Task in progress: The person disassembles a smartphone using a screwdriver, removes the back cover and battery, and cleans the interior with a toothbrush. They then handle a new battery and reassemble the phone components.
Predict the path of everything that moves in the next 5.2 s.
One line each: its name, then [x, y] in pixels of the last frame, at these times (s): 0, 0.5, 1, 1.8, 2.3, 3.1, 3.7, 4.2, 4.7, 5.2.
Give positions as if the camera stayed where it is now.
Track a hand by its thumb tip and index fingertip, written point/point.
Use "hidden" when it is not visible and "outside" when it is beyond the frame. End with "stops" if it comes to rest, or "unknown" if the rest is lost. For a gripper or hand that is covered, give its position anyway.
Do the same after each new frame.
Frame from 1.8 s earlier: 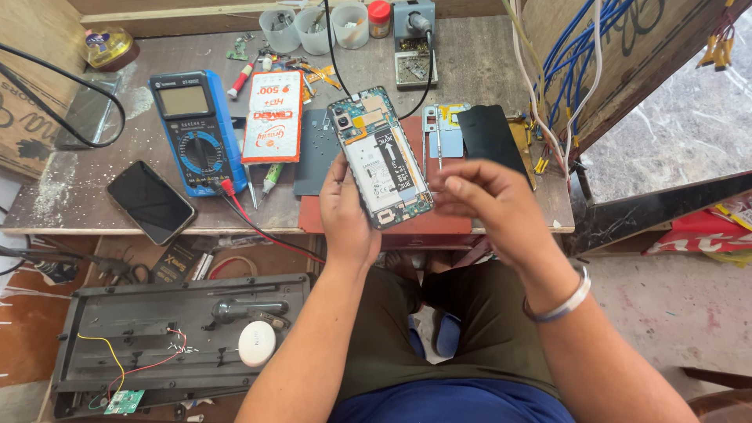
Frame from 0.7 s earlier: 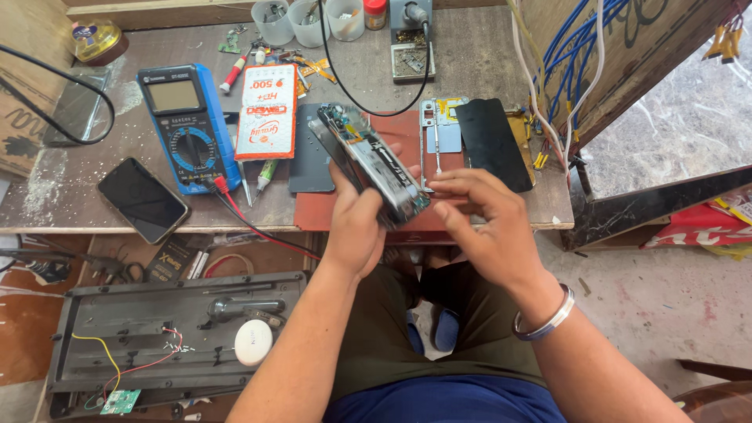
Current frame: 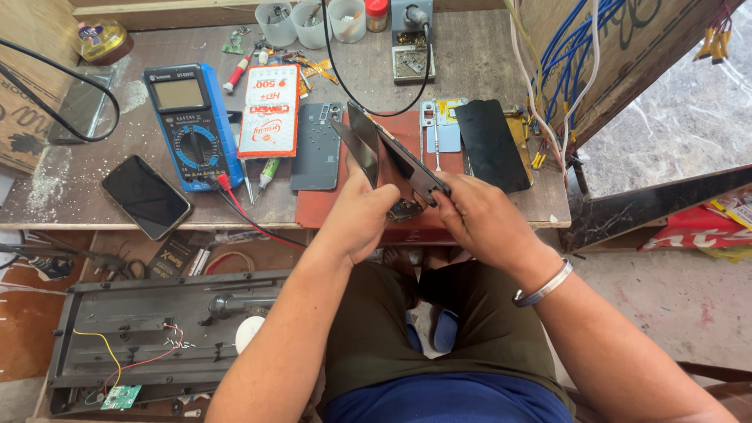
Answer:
opened smartphone body: [397, 153] [406, 153] [406, 162] [427, 156] [414, 171] [421, 162] [419, 173] [417, 173] [418, 177] [432, 176]
copper-backed display panel: [362, 155] [376, 153] [379, 154] [378, 166] [379, 173] [382, 181] [383, 171] [385, 170] [388, 181] [390, 194]
left hand: [397, 191]/[369, 133] [405, 191]/[382, 128] [401, 182]/[383, 129] [379, 190]/[375, 146] [399, 186]/[389, 151] [371, 165]/[376, 144] [387, 171]/[383, 134] [393, 158]/[401, 146] [381, 157]/[397, 155] [364, 152]/[390, 147]
right hand: [437, 200]/[436, 178] [436, 204]/[434, 172] [417, 200]/[413, 158] [459, 185]/[439, 155] [436, 208]/[425, 168] [447, 194]/[438, 166] [429, 226]/[439, 157] [421, 224]/[436, 158] [424, 228]/[430, 166] [441, 230]/[424, 179]

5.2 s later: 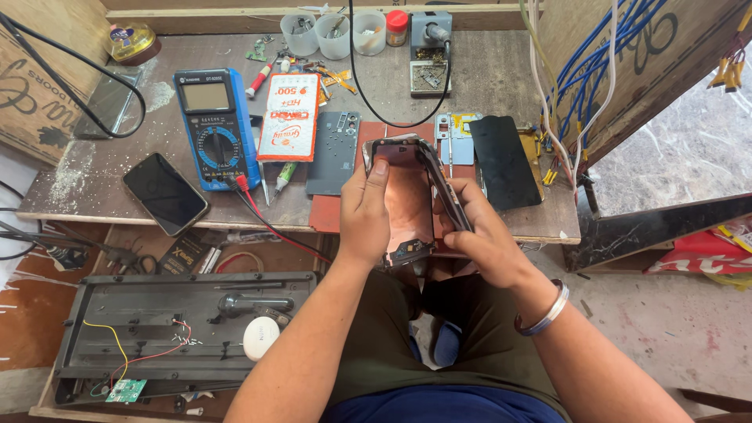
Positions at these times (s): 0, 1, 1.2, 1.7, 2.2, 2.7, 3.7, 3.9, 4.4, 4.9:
opened smartphone body: [444, 188] [469, 192] [464, 189] [450, 192] [472, 207] [547, 215] [598, 243] [650, 260] outside [588, 253]
copper-backed display panel: [403, 203] [402, 203] [403, 199] [409, 196] [386, 166] [320, 120] [434, 222] [475, 245] [676, 187] [687, 97]
left hand: [380, 161]/[405, 158] [374, 162]/[407, 160] [386, 161]/[405, 156] [424, 194]/[430, 174] [386, 184]/[406, 148] [324, 126]/[347, 92] [426, 207]/[439, 171] [464, 231]/[478, 198] [648, 180]/[649, 153] [468, 230]/[476, 214]
right hand: [451, 241]/[436, 190] [495, 233]/[444, 199] [474, 231]/[446, 198] [448, 243]/[447, 203] [495, 253]/[458, 219] [580, 258]/[513, 228] [634, 286]/[547, 234] [691, 310]/[595, 246] outside [615, 302]/[548, 248]

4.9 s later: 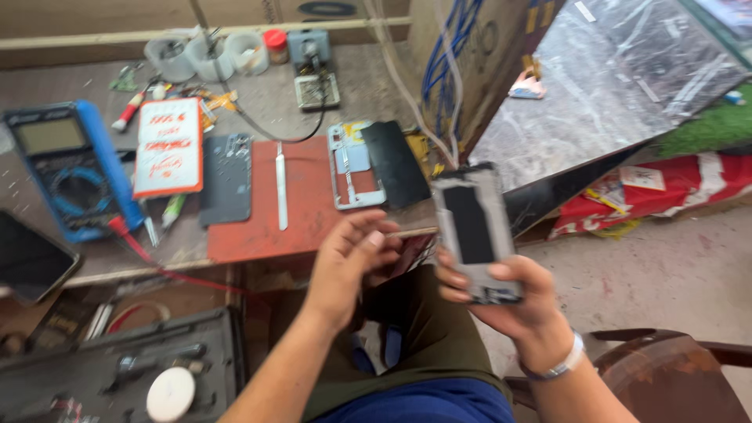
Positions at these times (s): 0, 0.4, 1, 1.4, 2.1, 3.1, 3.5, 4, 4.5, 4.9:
opened smartphone body: [476, 233] [340, 204] [332, 200] [346, 184] [352, 191] [314, 201] [301, 194] [298, 194] [305, 191] [312, 194]
left hand: [377, 232]/[383, 216] [313, 210]/[320, 199] [305, 199]/[305, 190] [310, 203]/[304, 163] [268, 188]/[303, 172] [263, 206]/[334, 176] [248, 201]/[313, 164] [244, 201]/[310, 163] [255, 190]/[319, 169] [267, 193]/[318, 170]
right hand: [502, 272]/[445, 235] [362, 234]/[320, 220] [356, 216]/[345, 201] [370, 196]/[357, 187] [380, 204]/[365, 193] [351, 194]/[355, 202] [378, 215]/[375, 215] [376, 224]/[378, 214] [313, 299]/[295, 250] [289, 231]/[276, 179]

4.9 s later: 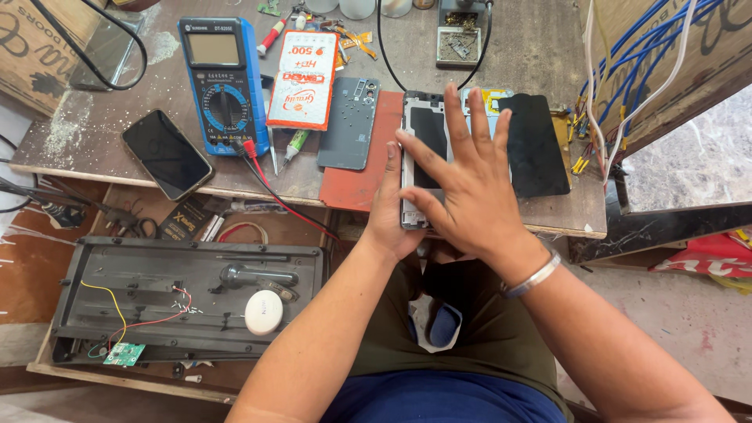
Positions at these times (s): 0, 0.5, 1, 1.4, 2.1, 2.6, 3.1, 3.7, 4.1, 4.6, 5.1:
opened smartphone body: [425, 159] [439, 166] [453, 170] [460, 176] [429, 166] [445, 171] stops
left hand: [383, 147]/[437, 134] [410, 154]/[441, 140] [439, 162]/[443, 140] [451, 172]/[451, 143] [388, 144]/[452, 137] [418, 147]/[457, 150] [422, 145]/[455, 148] [422, 146]/[455, 148] [417, 145]/[458, 152] stops
right hand: [400, 193]/[399, 135] [434, 124]/[440, 109] [446, 118]/[457, 116] [461, 118]/[468, 125] [558, 175]/[552, 208] [448, 120]/[450, 104] [449, 112]/[446, 98] [450, 106]/[448, 96] [443, 106]/[440, 91] [443, 102]/[442, 90] [452, 92]/[459, 88]

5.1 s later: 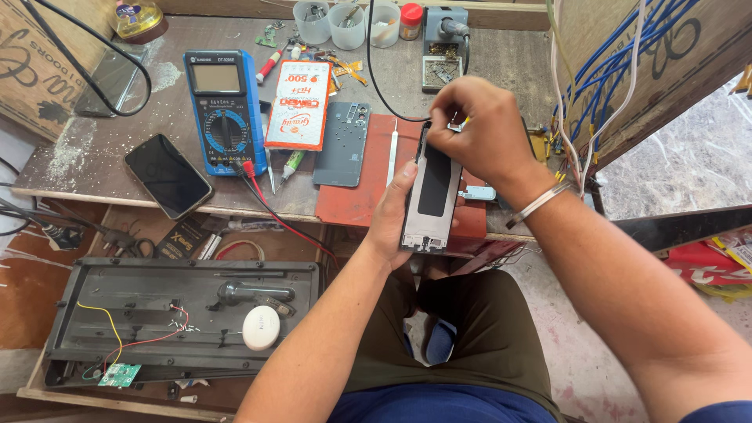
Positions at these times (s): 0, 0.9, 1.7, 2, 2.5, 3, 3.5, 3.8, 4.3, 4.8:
opened smartphone body: [432, 188] [420, 188] [422, 198] [422, 197] [423, 198] [419, 184] [416, 169] [402, 168] [391, 154] [379, 153]
left hand: [407, 163]/[448, 168] [386, 162]/[444, 163] [385, 174]/[446, 177] [387, 169]/[447, 175] [390, 172]/[447, 175] [382, 160]/[443, 157] [382, 146]/[434, 142] [372, 148]/[417, 127] [359, 135]/[407, 130] [354, 141]/[394, 120]
right hand: [437, 114]/[443, 110] [524, 187]/[520, 184] [454, 140]/[458, 127] [469, 118]/[480, 102] [450, 132]/[459, 119] [531, 164]/[535, 160] [498, 274]/[483, 281] [471, 343]/[469, 334] [509, 367]/[505, 355] [522, 358]/[518, 351]

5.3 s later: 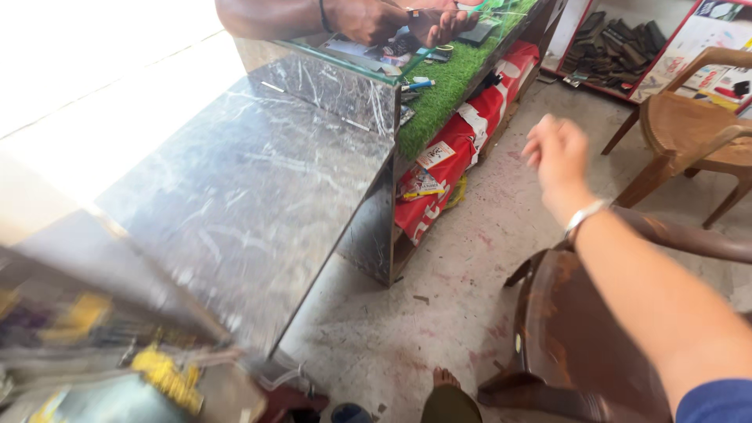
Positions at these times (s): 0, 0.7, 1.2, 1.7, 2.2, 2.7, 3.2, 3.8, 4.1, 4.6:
white and pink toothbrush: hidden outside [430, 77] [392, 214] outside outside [125, 396] outside outside outside
small black and white nozzle bottle: hidden outside outside [546, 139] [344, 413] outside [128, 398] outside outside outside
left hand: [129, 301]/[174, 261] [368, 24]/[376, 41] [304, 85]/[322, 90] outside/[54, 371] outside outside outside outside outside outside
right hand: [544, 111]/[534, 130] outside outside [547, 113]/[541, 120] [337, 405]/outside outside/[247, 422] outside/[135, 357] outside/[98, 390] outside/[74, 415] outside

